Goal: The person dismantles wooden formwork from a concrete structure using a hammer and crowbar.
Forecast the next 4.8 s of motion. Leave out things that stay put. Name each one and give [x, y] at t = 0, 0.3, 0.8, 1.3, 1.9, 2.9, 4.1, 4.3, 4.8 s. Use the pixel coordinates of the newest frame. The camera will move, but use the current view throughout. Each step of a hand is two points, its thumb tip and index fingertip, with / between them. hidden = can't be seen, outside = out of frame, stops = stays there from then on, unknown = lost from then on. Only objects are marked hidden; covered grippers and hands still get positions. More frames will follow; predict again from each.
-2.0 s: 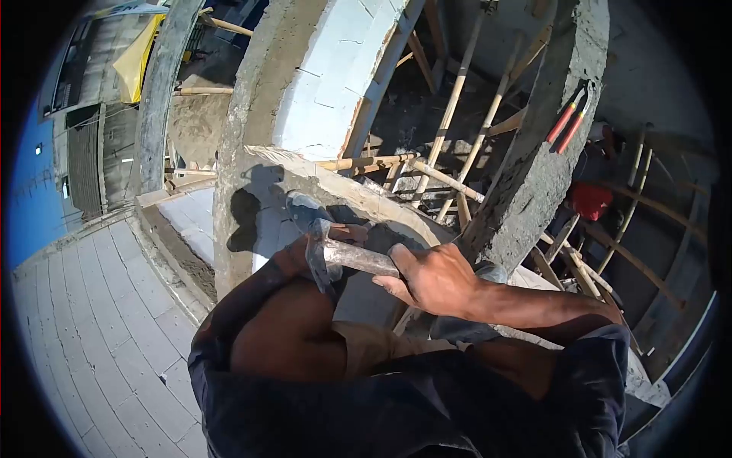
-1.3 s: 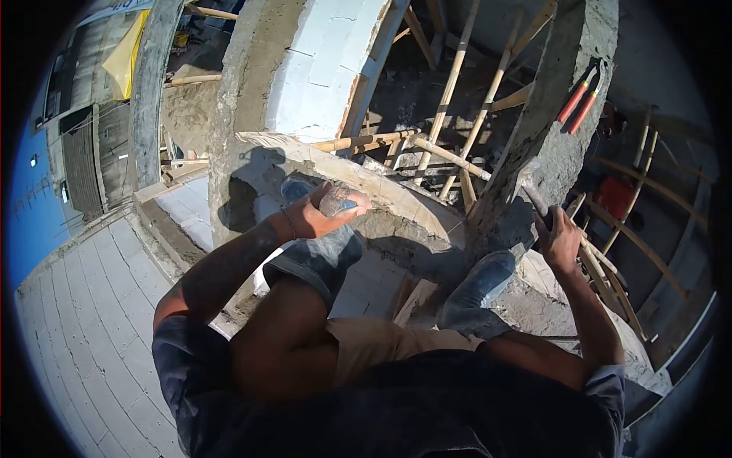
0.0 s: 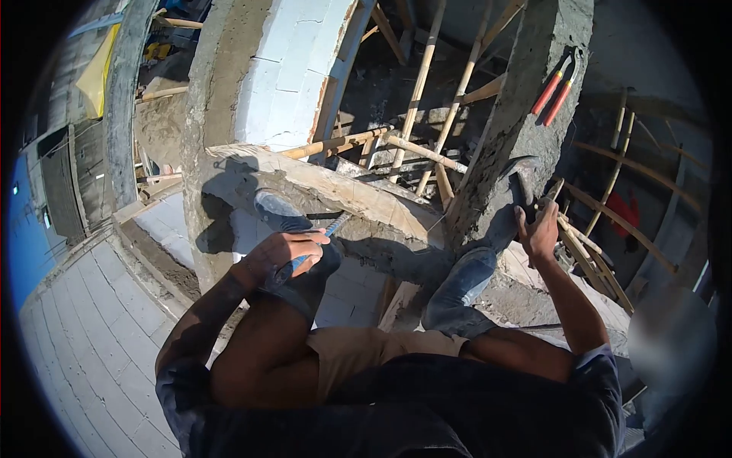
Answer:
ribbed steel pry bar: [318, 242] [315, 229] [332, 241] [348, 182] [338, 250] [342, 257] [371, 256] [376, 246] [379, 181]
cement-stained wooden formwork board: [337, 190] [337, 190] [337, 190] [337, 190] [314, 181] [315, 181] [322, 179] stops
left hand: [315, 253]/[320, 246] [328, 236]/[334, 228] [305, 211]/[310, 186] [342, 207]/[338, 193] [337, 207]/[337, 198] [330, 195]/[337, 193] [328, 197]/[336, 194] [329, 197]/[336, 194] [343, 183]/[341, 179]
right hand: [520, 208]/[541, 201] [399, 269]/[413, 205] [304, 300]/[314, 282] [324, 179]/[337, 189] [325, 307]/[340, 296] [327, 322]/[342, 315] [344, 313]/[371, 308] [348, 284]/[372, 280] [354, 146]/[370, 167]

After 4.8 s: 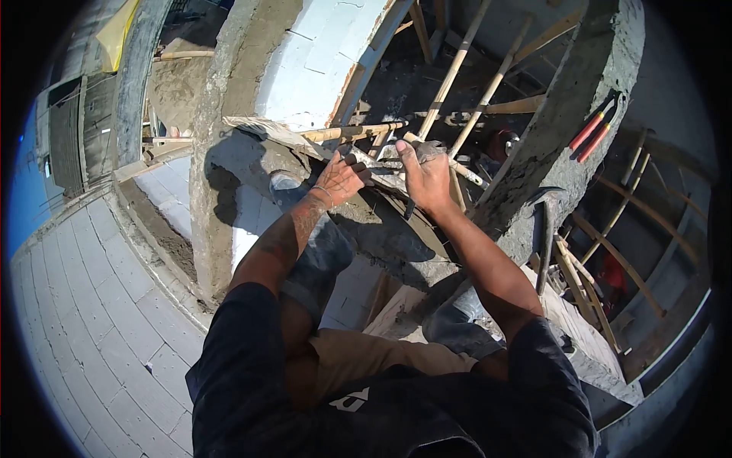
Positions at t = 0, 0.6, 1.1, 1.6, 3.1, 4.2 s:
ribbed steel pry bar: [417, 189] [389, 206] [415, 162] [407, 211] [610, 158] [601, 185]
cement-stained wooden formwork board: [355, 169] [358, 168] [359, 152] [369, 156] [371, 147] [357, 165]
left hand: [369, 179]/[366, 174] [357, 189]/[366, 175] [374, 150]/[380, 143] [397, 166]/[385, 143] [416, 169]/[408, 128] [392, 183]/[384, 161]
right hand: [399, 148]/[409, 171] [369, 200]/[378, 205] [410, 107]/[414, 127] [384, 207]/[394, 215] [589, 113]/[603, 137] [585, 113]/[599, 134]

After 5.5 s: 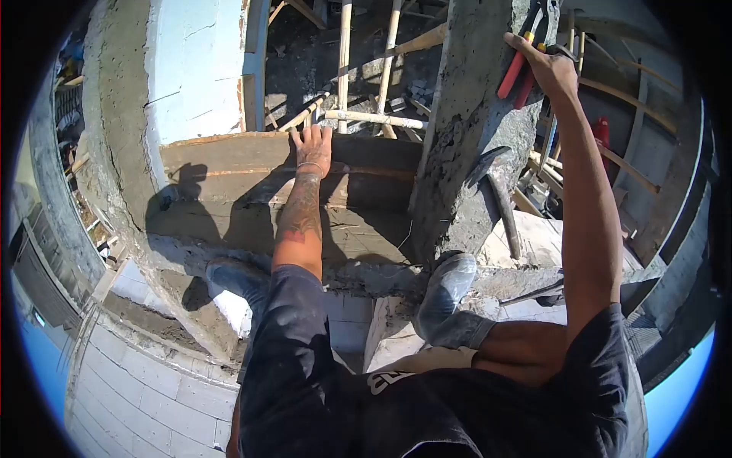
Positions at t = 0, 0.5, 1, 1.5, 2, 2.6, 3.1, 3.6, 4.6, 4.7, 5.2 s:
ribbed steel pry bar: [550, 132] [551, 138] [545, 114] [542, 124] [545, 120] [545, 118] [553, 127] [550, 122] [548, 126] [546, 124] [543, 117]
cement-stained wooden formwork board: [295, 169] [290, 204] [293, 167] [283, 169] [293, 172] [290, 183] [285, 176] [287, 177] [248, 146] [255, 139] [287, 161]
left hand: [323, 144]/[325, 131] [324, 204]/[313, 187] [323, 140]/[319, 130] [346, 178]/[300, 145] [337, 172]/[307, 146] [357, 187]/[326, 168] [232, 161]/[214, 194] [216, 169]/[212, 195] [187, 137]/[191, 154] [197, 123]/[197, 140] [255, 158]/[263, 161]
right hand: [510, 43]/[535, 62] [509, 43]/[532, 67] [511, 39]/[531, 58] [513, 39]/[528, 56] [510, 39]/[527, 55] [512, 35]/[530, 54] [543, 50]/[537, 44] [524, 40]/[535, 49] [512, 38]/[530, 55] stops

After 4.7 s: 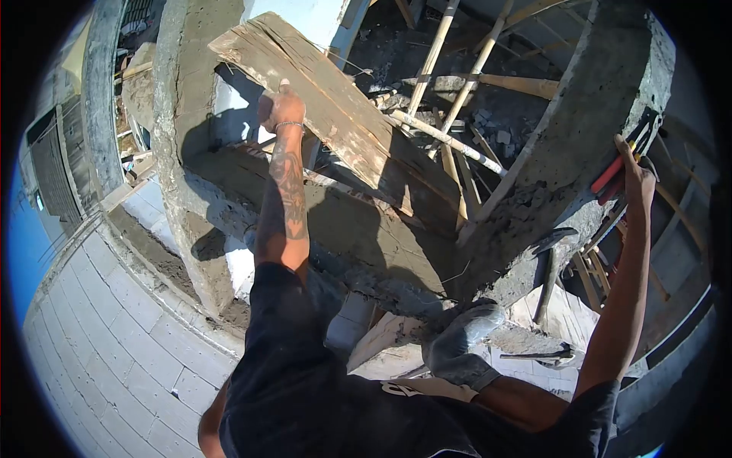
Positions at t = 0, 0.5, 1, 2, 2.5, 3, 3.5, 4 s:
cement-stained wooden formwork board: [341, 120] [358, 152] [450, 97] outside outside hidden hidden hidden
left hand: [287, 79]/[279, 96] [327, 137]/[333, 142] [441, 87]/[424, 94] [463, 59]/[448, 66] outside [415, 277]/[409, 255] [388, 296]/[392, 277] [363, 253]/[358, 251]
right hand: [619, 140]/[623, 157] [621, 140]/[624, 158] [619, 140]/[623, 158] [622, 147]/[627, 175] [622, 147]/[628, 176] [622, 146]/[626, 174] [616, 143]/[621, 166] [617, 142]/[624, 163]

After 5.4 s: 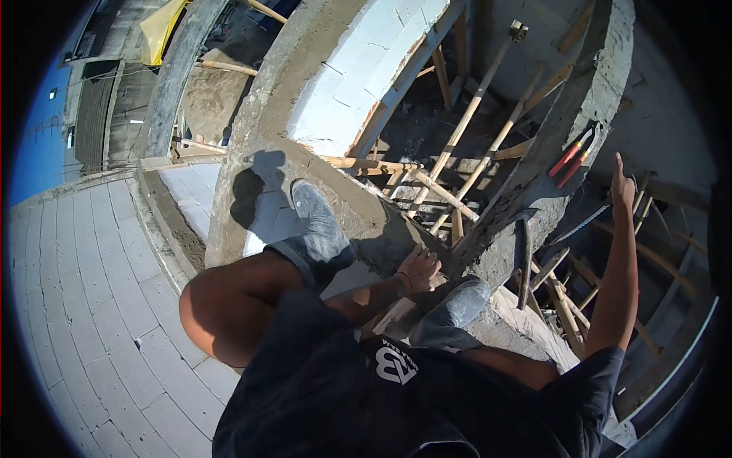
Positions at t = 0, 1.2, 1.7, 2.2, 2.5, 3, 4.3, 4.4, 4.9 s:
ribbed steel pry bar: [589, 220] [582, 246] [574, 240] [572, 264] [601, 304] [511, 403] [353, 341] [349, 339] [353, 323]
left hand: [433, 287]/[437, 265] [386, 247]/[386, 253] [357, 236]/[365, 231] [376, 242]/[377, 256] [399, 243]/[384, 255] [507, 256]/[542, 243] [506, 227]/[539, 242] stops
right hand: [612, 153]/[612, 183] [586, 186]/[589, 190] [575, 185]/[577, 192] [574, 208]/[574, 214] [605, 279]/[604, 281] [548, 372]/[537, 381] [382, 343]/[362, 344] [381, 344]/[361, 344] [365, 342]/[358, 337]

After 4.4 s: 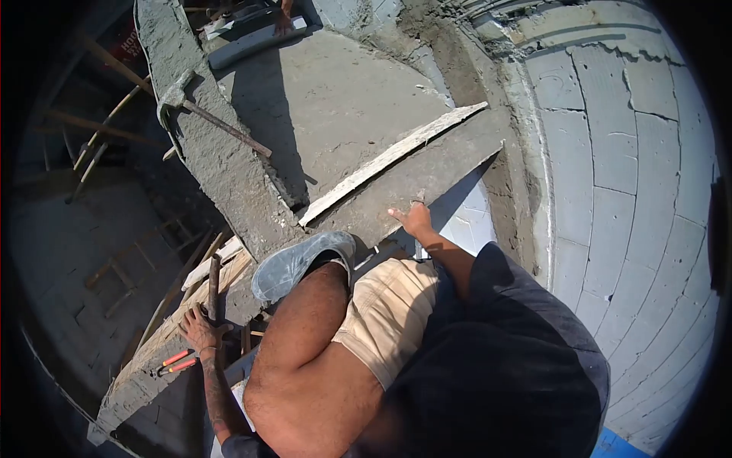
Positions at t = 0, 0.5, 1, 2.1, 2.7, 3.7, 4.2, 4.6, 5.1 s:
claw hammer with dark handle: [213, 294] [213, 294] [213, 294] [147, 189] [210, 149] [215, 154] [240, 147] [242, 143] [383, 161]
ribbed steel pry bar: [419, 235] [406, 240] [419, 214] [410, 236] [416, 255] [400, 239] [407, 230] [435, 252] [488, 295]
left hand: [230, 331]/[196, 306] [230, 330]/[197, 305] [229, 326]/[195, 303] [148, 213]/[138, 208] [215, 173]/[194, 158] [222, 177]/[203, 157] [239, 164]/[227, 156] [239, 160]/[230, 153] [367, 259]/[381, 263]
right hand: [388, 212]/[412, 210] [406, 208]/[411, 216] [407, 199]/[414, 209] [415, 213]/[418, 225] [413, 217]/[417, 229] [403, 212]/[410, 226] [402, 211]/[403, 223] [445, 237]/[439, 241] [512, 289]/[499, 292]

